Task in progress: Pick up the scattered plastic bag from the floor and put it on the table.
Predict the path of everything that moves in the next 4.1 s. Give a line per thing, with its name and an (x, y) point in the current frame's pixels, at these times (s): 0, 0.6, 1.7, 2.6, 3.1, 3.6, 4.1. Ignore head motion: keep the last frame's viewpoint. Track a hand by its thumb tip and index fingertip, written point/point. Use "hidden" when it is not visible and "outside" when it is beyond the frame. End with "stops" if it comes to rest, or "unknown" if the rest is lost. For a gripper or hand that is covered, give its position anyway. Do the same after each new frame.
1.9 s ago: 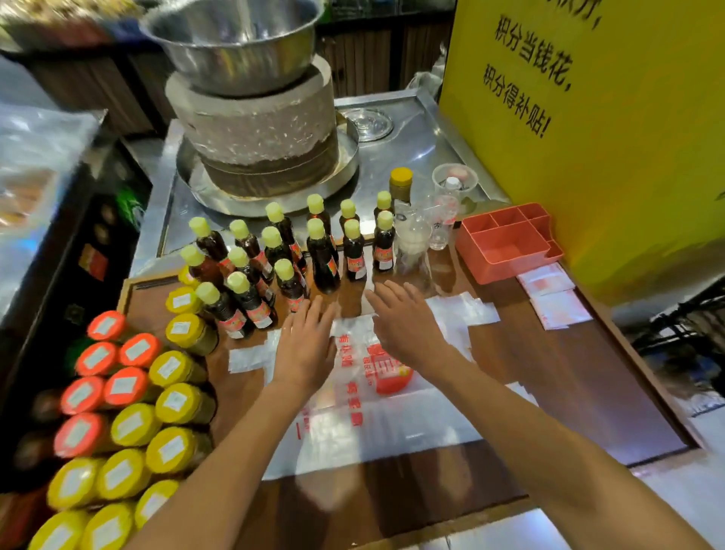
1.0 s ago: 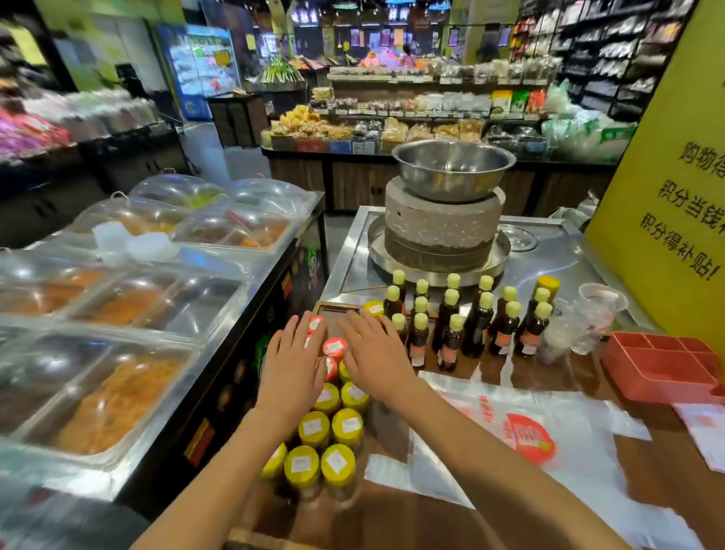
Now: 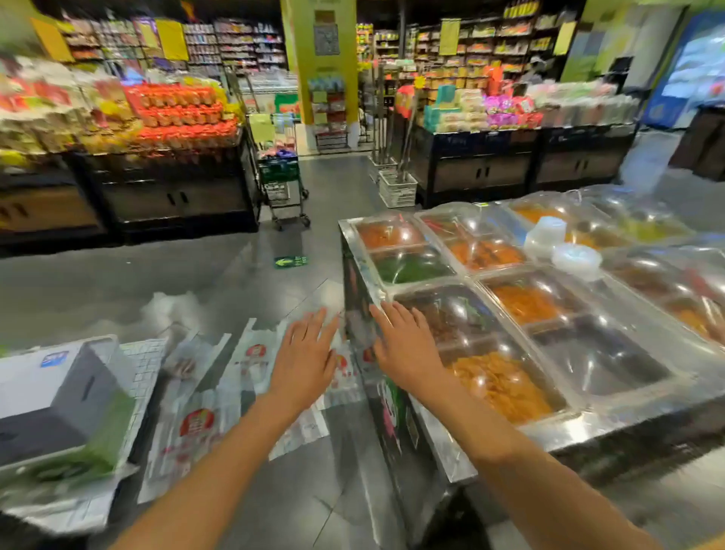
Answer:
translucent plastic bag with red logo: (193, 437) (193, 437) (193, 437) (193, 437) (196, 440) (196, 410) (199, 324)
translucent plastic bag with red logo: (297, 425) (297, 425) (297, 425) (297, 425) (286, 408) (263, 387) (255, 309)
left hand: (325, 353)/(326, 318) (223, 356)/(215, 319) (183, 347)/(181, 325) (239, 432)/(229, 423) (231, 433)/(229, 433) (198, 402)/(195, 402) (195, 309)/(201, 298)
right hand: (372, 334)/(368, 303) (259, 330)/(248, 307) (210, 308)/(208, 297) (258, 422)/(268, 408) (270, 411)/(269, 411) (256, 375)/(254, 374) (248, 293)/(249, 294)

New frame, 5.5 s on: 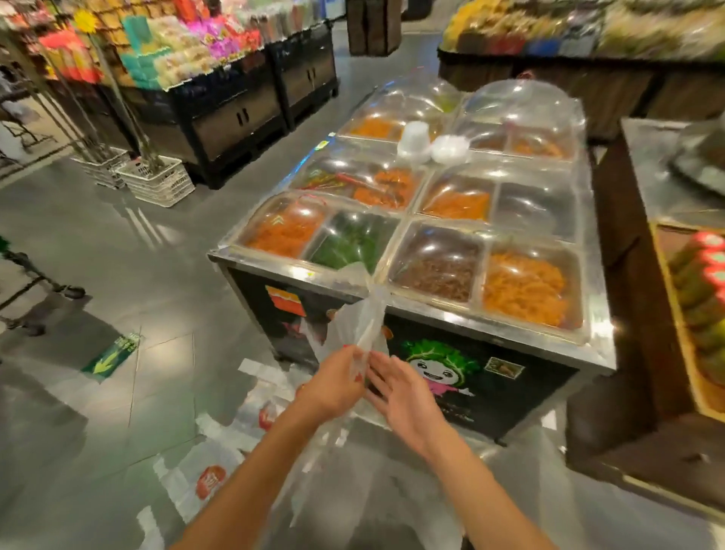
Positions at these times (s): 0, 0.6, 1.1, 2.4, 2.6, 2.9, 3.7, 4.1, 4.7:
translucent plastic bag with red logo: (343, 352) (541, 412) (682, 417) outside outside outside outside outside outside
translucent plastic bag with red logo: (365, 329) (543, 428) (653, 438) outside outside outside outside outside outside
left hand: (367, 374)/(368, 352) (542, 358)/(574, 359) (680, 343)/(707, 345) outside outside outside outside outside outside
right hand: (386, 358)/(367, 355) (587, 373)/(579, 349) outside outside outside outside outside outside outside

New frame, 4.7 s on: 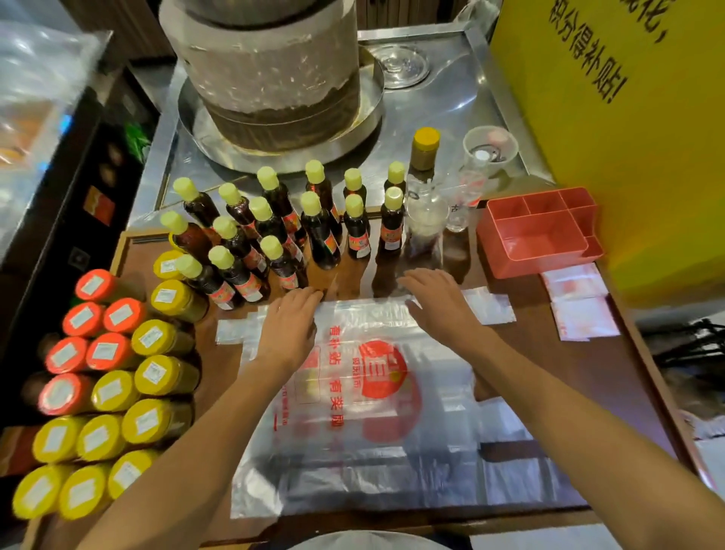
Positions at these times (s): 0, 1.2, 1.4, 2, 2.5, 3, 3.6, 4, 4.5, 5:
translucent plastic bag with red logo: (360, 391) (164, 502) stops
left hand: (306, 326)/(314, 297) outside outside outside outside outside outside outside outside outside
right hand: (409, 302)/(400, 279) outside outside outside outside outside outside outside outside outside

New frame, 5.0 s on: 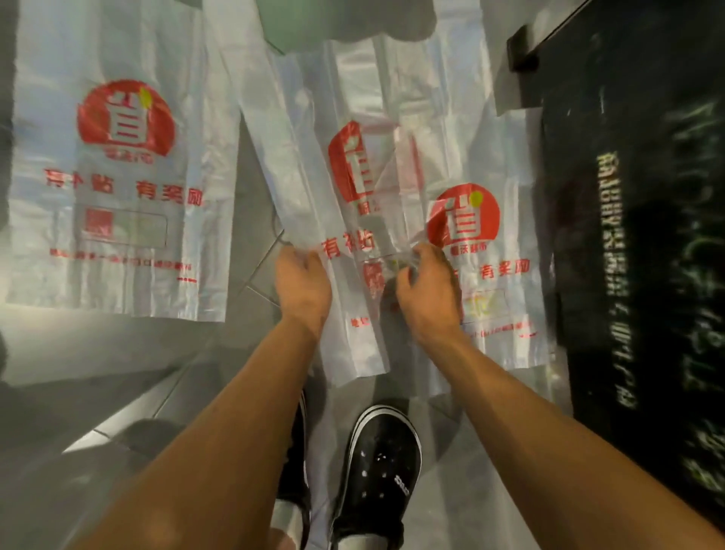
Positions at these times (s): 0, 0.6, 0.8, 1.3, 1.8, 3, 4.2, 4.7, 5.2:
translucent plastic bag with red logo: (346, 210) (251, 282) hidden hidden hidden hidden hidden hidden hidden
translucent plastic bag with red logo: (476, 255) outside hidden hidden hidden hidden hidden hidden hidden
right hand: (405, 268)/(412, 256) outside unknown

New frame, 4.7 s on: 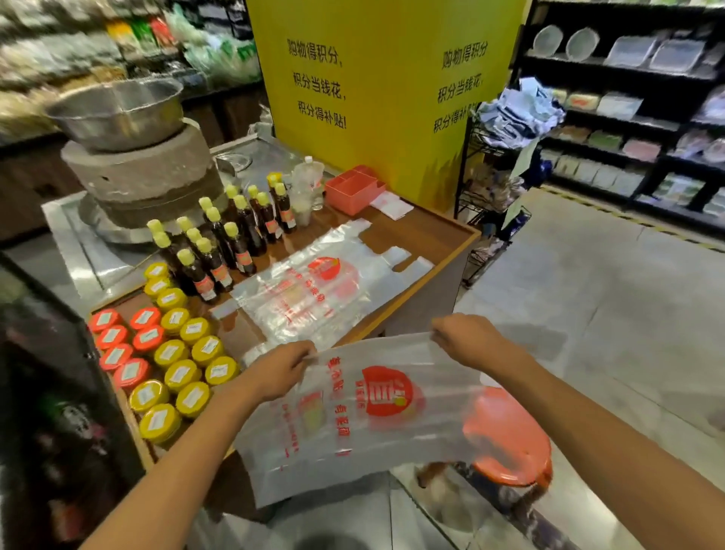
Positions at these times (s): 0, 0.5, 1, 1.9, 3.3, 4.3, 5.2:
translucent plastic bag with red logo: (357, 408) (331, 308) (324, 268) (322, 260) (314, 252) hidden hidden
translucent plastic bag with red logo: (379, 414) (344, 311) (335, 271) (332, 260) (321, 250) hidden hidden
left hand: (306, 358)/(309, 366) (283, 284)/(289, 285) (275, 252)/(281, 257) (270, 257)/(269, 255) (190, 296)/(158, 277) outside unknown
right hand: (438, 330)/(446, 337) (395, 247)/(386, 249) (366, 214)/(359, 217) (337, 218)/(334, 220) (188, 264)/(161, 254) outside unknown

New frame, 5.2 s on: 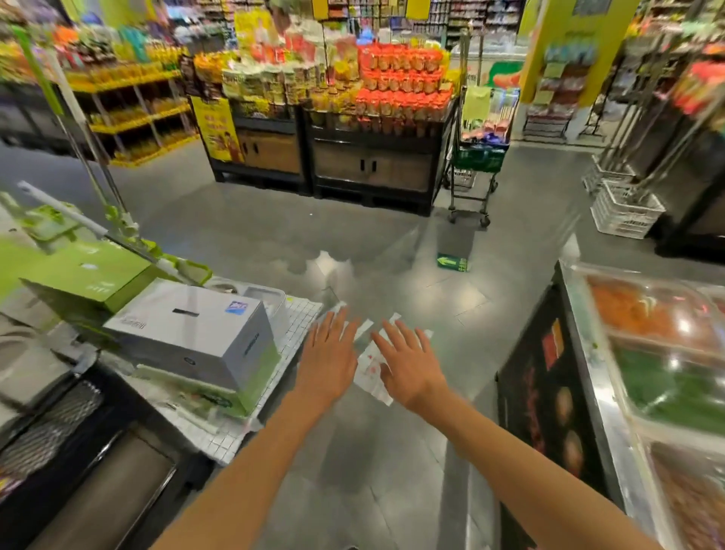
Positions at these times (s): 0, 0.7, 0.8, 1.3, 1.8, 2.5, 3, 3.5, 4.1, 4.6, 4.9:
translucent plastic bag with red logo: (338, 323) (338, 323) (338, 323) (338, 323) (338, 323) (338, 323) (327, 331) (347, 295) (390, 248) (456, 241) (469, 245)
translucent plastic bag with red logo: (379, 365) (379, 365) (379, 365) (379, 365) (379, 365) (379, 365) (385, 345) (378, 298) (421, 251) (457, 243) (470, 253)
left hand: (347, 363)/(355, 325) (327, 273)/(330, 248) (324, 267)/(328, 245) (322, 246)/(324, 233) (335, 306)/(336, 296) (336, 354)/(333, 347) (332, 334)/(332, 335) (355, 281)/(361, 272) (406, 232)/(414, 232) (479, 216)/(495, 211) (502, 233)/(509, 238)
right hand: (381, 363)/(373, 328) (355, 262)/(353, 242) (352, 252)/(350, 235) (364, 237)/(365, 227) (367, 302)/(371, 300) (363, 355)/(373, 354) (379, 339)/(379, 341) (395, 289)/(394, 290) (437, 233)/(435, 236) (477, 221)/(474, 223) (485, 241)/(488, 233)

